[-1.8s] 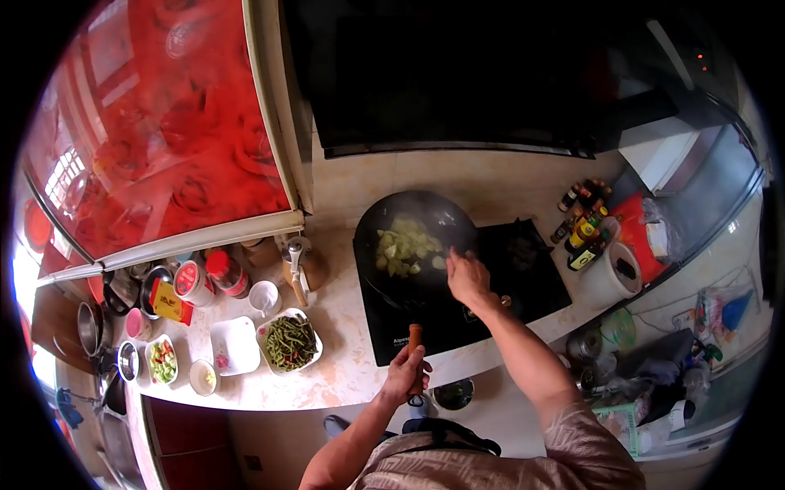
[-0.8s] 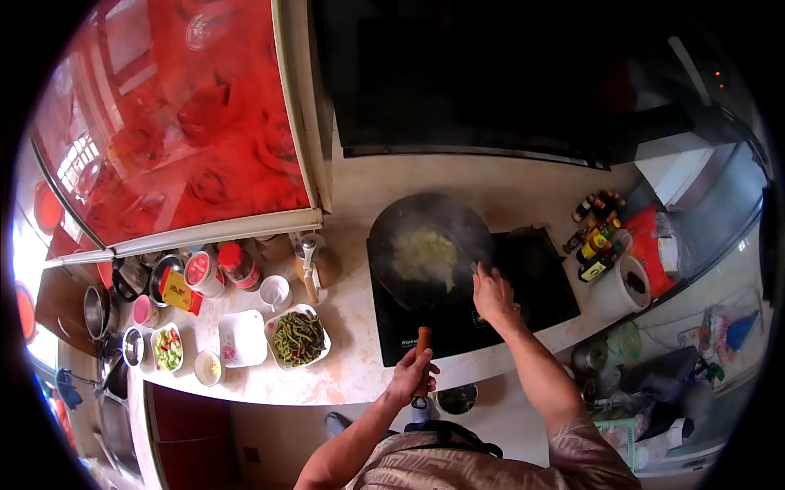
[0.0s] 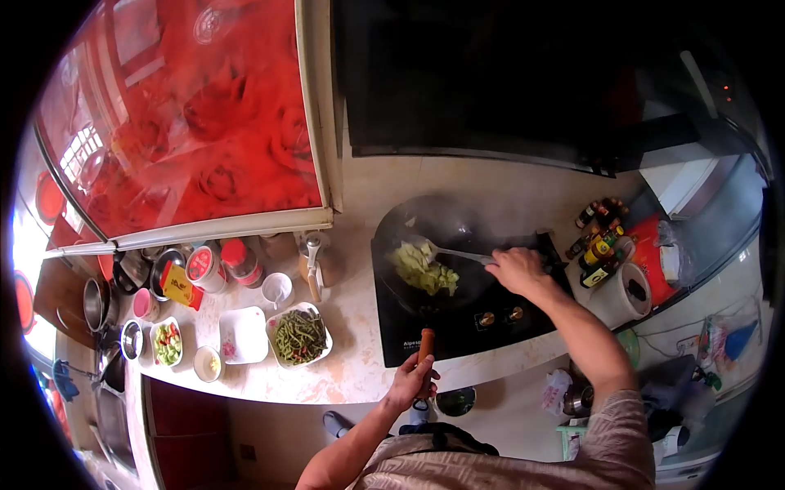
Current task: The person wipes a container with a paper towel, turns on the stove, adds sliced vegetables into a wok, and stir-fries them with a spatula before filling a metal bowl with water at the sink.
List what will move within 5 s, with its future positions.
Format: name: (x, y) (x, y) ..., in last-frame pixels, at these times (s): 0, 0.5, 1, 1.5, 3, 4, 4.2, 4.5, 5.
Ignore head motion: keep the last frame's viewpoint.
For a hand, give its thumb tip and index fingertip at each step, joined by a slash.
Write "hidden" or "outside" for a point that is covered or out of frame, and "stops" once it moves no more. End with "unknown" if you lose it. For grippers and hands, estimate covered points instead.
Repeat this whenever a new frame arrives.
metal spatula: (456, 254) (451, 274) (486, 255) (453, 260) (457, 264) hidden hidden hidden hidden
black wok with wooden handle: (433, 252) (432, 255) (433, 256) (434, 255) (416, 262) stops
small stainless steel bowl: (131, 339) (131, 339) (131, 339) (131, 339) (131, 339) (131, 339) (131, 339) (130, 341) (86, 339)
left hand: (431, 357)/(432, 361) (431, 357)/(433, 360) (431, 357)/(433, 360) (432, 357)/(433, 360) (337, 374)/(346, 372) (118, 386)/(121, 388) (88, 359)/(89, 361) (83, 334)/(83, 335) (92, 334)/(93, 333)
right hand: (491, 267)/(501, 262) (471, 280)/(483, 290) (513, 265)/(524, 262) (473, 272)/(481, 278) (484, 274)/(491, 281) (263, 373)/(263, 362) (158, 396)/(160, 393) (131, 349)/(138, 353) (88, 337)/(89, 338)

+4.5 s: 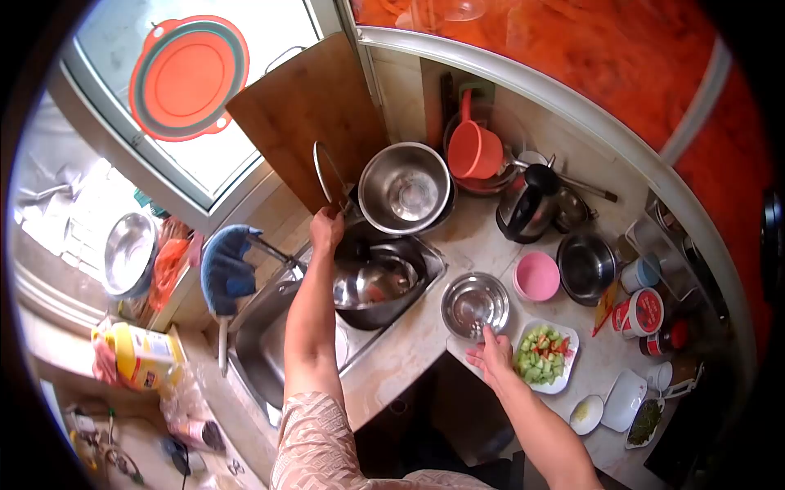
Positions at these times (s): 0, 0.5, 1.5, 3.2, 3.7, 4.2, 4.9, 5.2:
small stainless steel bowl: (475, 306) (372, 249) (354, 263) hidden hidden (616, 395) (341, 241) (348, 242)
left hand: (341, 212)/(334, 211) (350, 215)/(350, 213) (356, 214)/(351, 216) unknown
right hand: (488, 332)/(486, 339) (402, 263)/(403, 267) (380, 271)/(386, 277) unknown

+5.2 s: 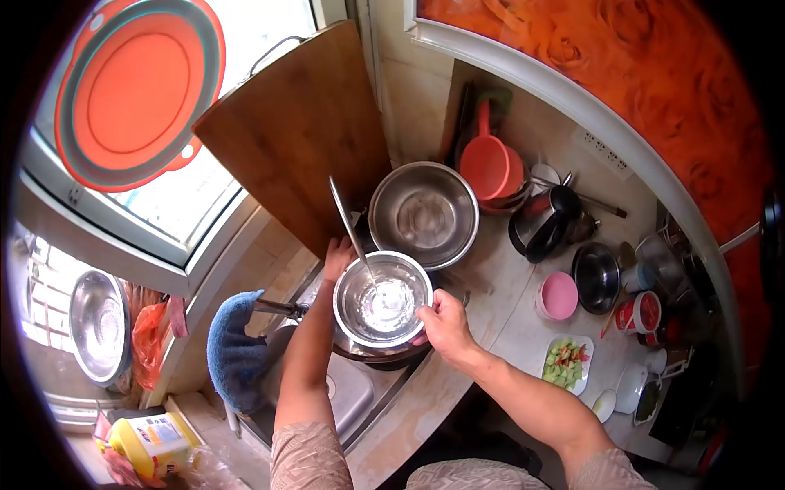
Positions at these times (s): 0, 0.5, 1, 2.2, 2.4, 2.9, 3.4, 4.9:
small stainless steel bowl: (381, 299) (378, 320) (376, 317) (393, 316) (388, 319) (392, 321) (397, 316) (633, 420)
left hand: (361, 256)/(359, 252) (356, 255)/(361, 248) (361, 255)/(360, 251) (361, 252)/(361, 249) (363, 255)/(363, 250) (365, 254)/(363, 252) (365, 254)/(362, 250) (591, 413)/(584, 400)
right hand: (418, 308)/(421, 310) (415, 324)/(418, 326) (414, 324)/(423, 328) (425, 327)/(431, 331) (422, 329)/(427, 333) (425, 332)/(431, 335) (430, 328)/(437, 332) (637, 425)/(634, 421)

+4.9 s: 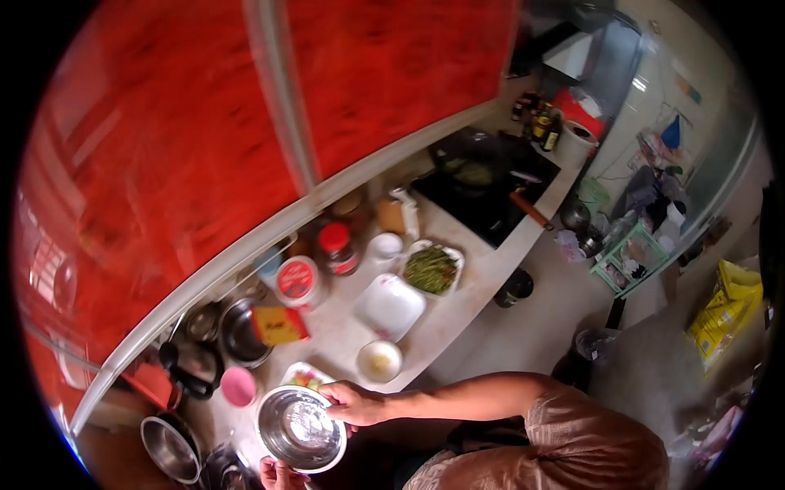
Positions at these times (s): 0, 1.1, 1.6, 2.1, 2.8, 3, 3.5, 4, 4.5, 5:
metal spatula: (520, 187) (519, 153) (499, 128) (504, 136) (519, 135) (522, 136) (536, 129) (518, 139) (498, 137) (511, 143)
small stainless steel bowl: (300, 429) (498, 210) (524, 206) (520, 216) (517, 223) (516, 223) (518, 218) stops
left hand: (273, 462)/(268, 455) (500, 227)/(495, 229) (540, 219)/(531, 220) (537, 234)/(525, 234) (534, 242)/(523, 243) (532, 241)/(522, 243) (532, 236)/(526, 239) (531, 227)/(528, 229) stops
right hand: (327, 414)/(324, 412) (530, 173)/(523, 163) (509, 150)/(502, 141) (520, 151)/(506, 143) (538, 141)/(523, 138) (537, 142)/(522, 139) (548, 140)/(537, 136) (520, 153)/(512, 145) (510, 159)/(503, 151) (523, 160)/(515, 152)

